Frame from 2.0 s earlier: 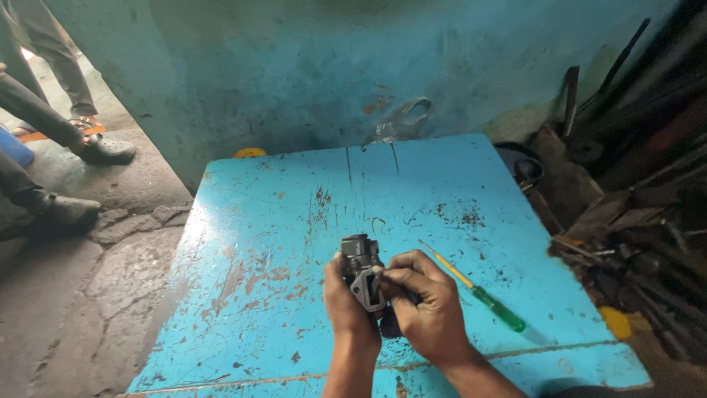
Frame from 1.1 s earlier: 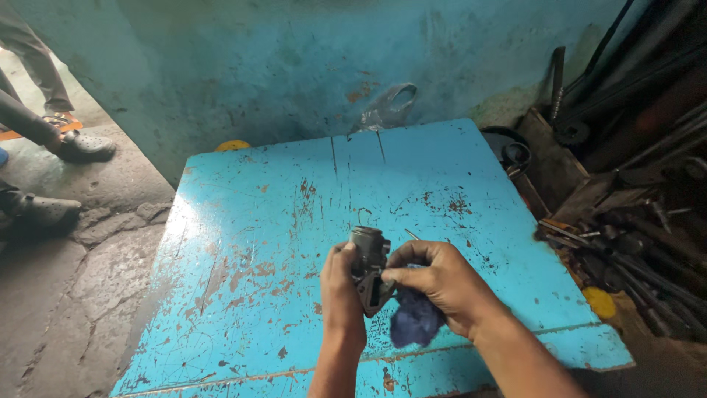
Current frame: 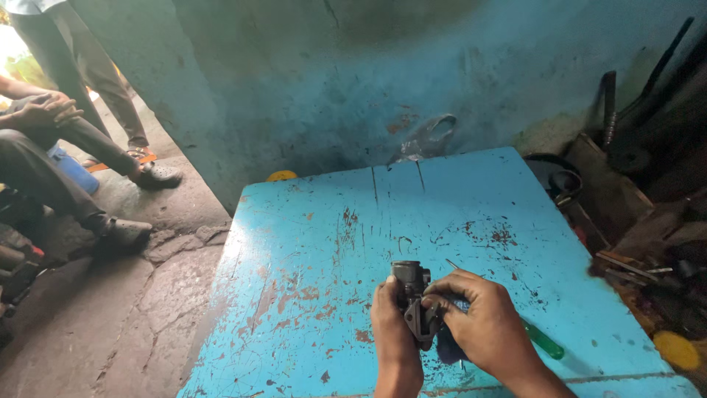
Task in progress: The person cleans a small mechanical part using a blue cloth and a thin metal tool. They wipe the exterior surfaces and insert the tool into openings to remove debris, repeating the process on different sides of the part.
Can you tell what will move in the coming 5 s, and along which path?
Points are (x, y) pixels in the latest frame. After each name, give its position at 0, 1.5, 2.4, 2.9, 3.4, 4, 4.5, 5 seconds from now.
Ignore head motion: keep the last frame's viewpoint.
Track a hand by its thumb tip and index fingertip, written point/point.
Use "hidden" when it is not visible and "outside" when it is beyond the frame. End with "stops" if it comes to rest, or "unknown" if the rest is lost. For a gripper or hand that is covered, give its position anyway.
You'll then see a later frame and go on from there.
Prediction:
small grey metal mechanical part: (414, 300) (421, 305) (430, 309) (408, 299) (408, 300) (384, 299) (380, 300) (389, 298)
blue cloth: (450, 337) hidden hidden (528, 316) (503, 288) (404, 314) (411, 332) (514, 297)
left hand: (388, 284)/(411, 289) (407, 294)/(403, 290) (400, 290)/(420, 295) (373, 286)/(408, 272) (372, 288)/(411, 274) (354, 293)/(381, 276) (347, 299)/(373, 285) (355, 292)/(385, 274)
right hand: (432, 303)/(430, 294) (403, 331)/(394, 322) (426, 322)/(429, 315) (583, 234)/(539, 242) (543, 260)/(526, 248) (424, 319)/(409, 291) (410, 343)/(421, 343) (525, 261)/(494, 261)

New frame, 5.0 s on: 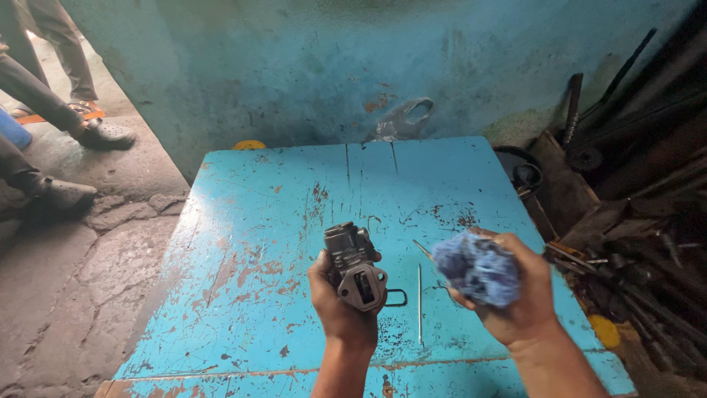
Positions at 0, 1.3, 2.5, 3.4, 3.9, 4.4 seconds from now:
small grey metal mechanical part: (355, 266) (357, 259) (348, 274) (334, 291) stops
blue cloth: (478, 269) (447, 293) (471, 233) (476, 235) (426, 262) (434, 273)
black rectangular rubber gasket: (393, 297) (393, 297) (393, 297) (409, 288) hidden hidden
left hand: (321, 258)/(354, 241) (350, 243)/(339, 241) (354, 265)/(329, 260) (398, 286)/(398, 281) (398, 275)/(402, 272) (408, 286)/(411, 279)
right hand: (493, 235)/(463, 234) (437, 265)/(459, 274) (468, 242)/(474, 210) (470, 241)/(470, 221) (428, 277)/(413, 246) (438, 285)/(439, 274)

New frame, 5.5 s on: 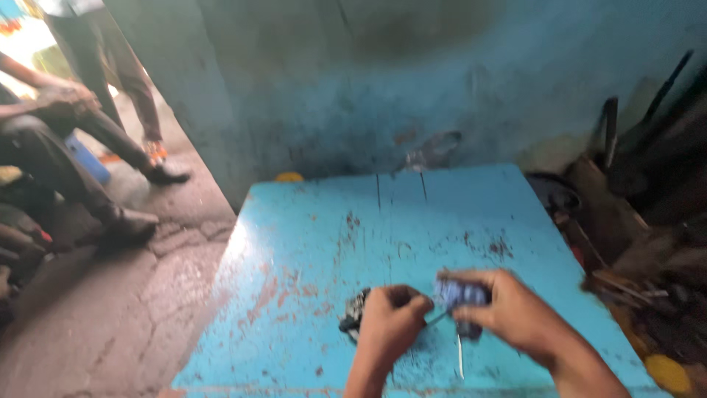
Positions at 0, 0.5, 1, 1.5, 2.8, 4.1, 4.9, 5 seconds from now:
blue cloth: (461, 298) (435, 305) (445, 282) (482, 256) (482, 260) (445, 283) (464, 296) (465, 296)
black rectangular rubber gasket: (435, 317) (432, 316) (429, 315) (454, 301) (417, 267) hidden hidden hidden
left hand: (423, 303)/(425, 309) (430, 312)/(428, 313) (422, 297)/(428, 298) (436, 293)/(441, 294) (409, 274)/(414, 277) (447, 305)/(448, 317) stops
right hand: (452, 316)/(440, 282) (420, 300)/(422, 281) (429, 301)/(429, 295) (455, 271)/(456, 260) (482, 244)/(470, 256) (458, 255)/(462, 303) (459, 296)/(448, 279) (450, 292)/(443, 292)

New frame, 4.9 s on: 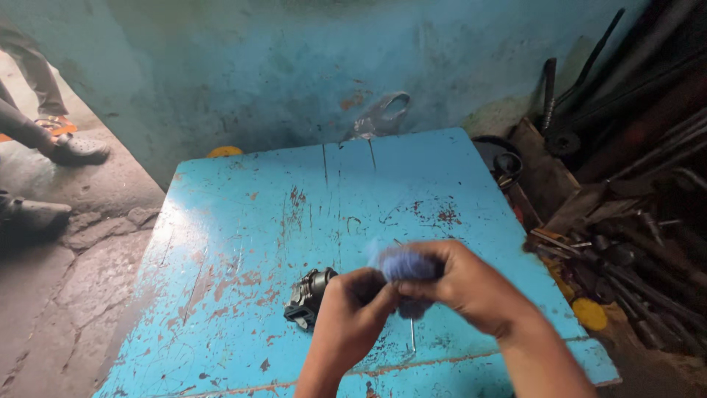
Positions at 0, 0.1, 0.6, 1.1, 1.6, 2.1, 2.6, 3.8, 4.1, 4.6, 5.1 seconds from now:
blue cloth: (408, 273) (410, 272) (445, 239) (409, 269) (441, 259) (423, 279) (404, 277) (423, 253) (415, 252) (412, 250) (421, 248)
black rectangular rubber gasket: hidden hidden (397, 277) (396, 274) (396, 271) (390, 263) (362, 241) (402, 279) (394, 272) (380, 262) (367, 252)
left hand: (394, 282)/(394, 294) (394, 285)/(394, 297) (390, 279)/(391, 295) (392, 283)/(391, 298) (390, 279)/(389, 286) (373, 256)/(370, 258) (358, 252)/(366, 252) (392, 285)/(389, 288) (401, 278)/(397, 278) (397, 275)/(392, 271) (354, 257)/(353, 255)
right hand: (403, 274)/(392, 255) (394, 269)/(388, 269) (458, 201)/(444, 255) (398, 265)/(389, 245) (431, 229)/(418, 235) (404, 258)/(400, 264) (395, 253)/(387, 254) (419, 253)/(413, 229) (402, 258)/(405, 236) (400, 246)/(403, 234) (407, 244)/(408, 232)

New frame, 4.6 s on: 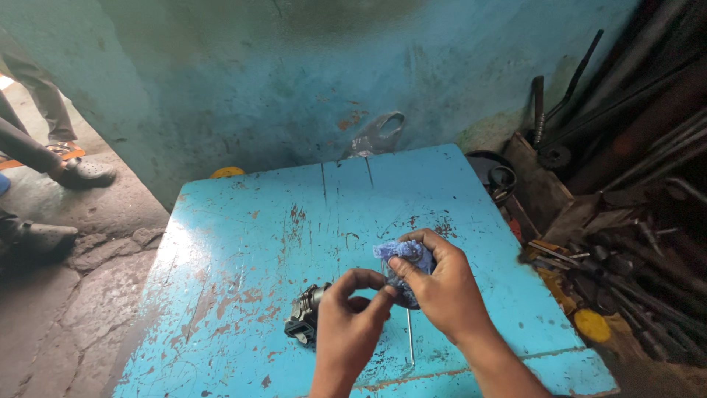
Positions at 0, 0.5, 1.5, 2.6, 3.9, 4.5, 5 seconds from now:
small grey metal mechanical part: (305, 316) (305, 316) (305, 316) (305, 316) (330, 308) (357, 293) (315, 273)
blue cloth: (404, 265) (414, 263) (418, 303) (425, 282) (364, 339) stops
black rectangular rubber gasket: (377, 277) (364, 267) (388, 310) (392, 264) (383, 292) (377, 291) (377, 291)
left hand: (391, 290)/(387, 286) (350, 273)/(350, 271) (380, 299)/(382, 293) (337, 272)/(330, 261) (329, 322)/(315, 281) (368, 295)/(350, 267) (349, 274)/(331, 263)
right hand: (393, 261)/(396, 250) (400, 259)/(401, 248) (387, 292)/(396, 289) (401, 267)/(401, 268) (383, 303)/(391, 280) (396, 291)/(393, 251) (395, 296)/(409, 274)

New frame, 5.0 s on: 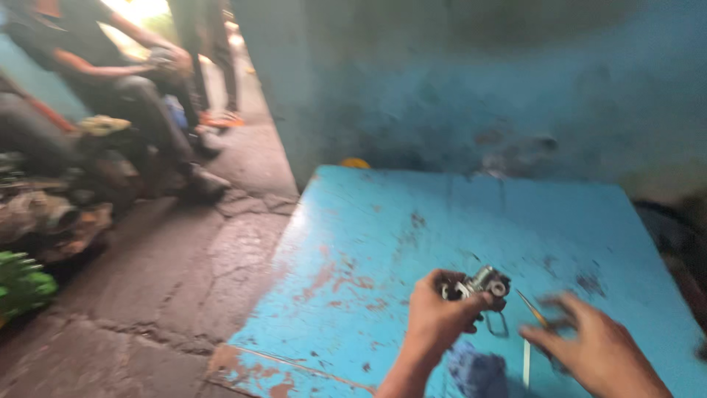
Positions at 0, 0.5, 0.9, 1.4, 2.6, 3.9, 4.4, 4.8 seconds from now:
small grey metal mechanical part: (477, 290) (426, 292) (444, 300) (452, 315) stops
blue cloth: (477, 370) (477, 370) (477, 370) hidden (485, 328) (519, 332) (518, 319) (495, 328)
thin curved black rubber seal strip: hidden hidden hidden (561, 318) hidden (574, 306) (523, 296) hidden
left hand: (488, 297)/(462, 279) (426, 295)/(402, 284) (440, 289)/(411, 269) outside/(511, 382) (495, 310)/(500, 327) (509, 314)/(520, 311) (507, 318)/(509, 297) (506, 314)/(509, 310)
right hand: (521, 333)/(539, 314) (538, 345)/(547, 333) (557, 344)/(557, 339) (579, 334)/(571, 341) (518, 347)/(521, 340) (601, 314)/(592, 322) (559, 318)/(547, 317) (522, 350)/(540, 353)

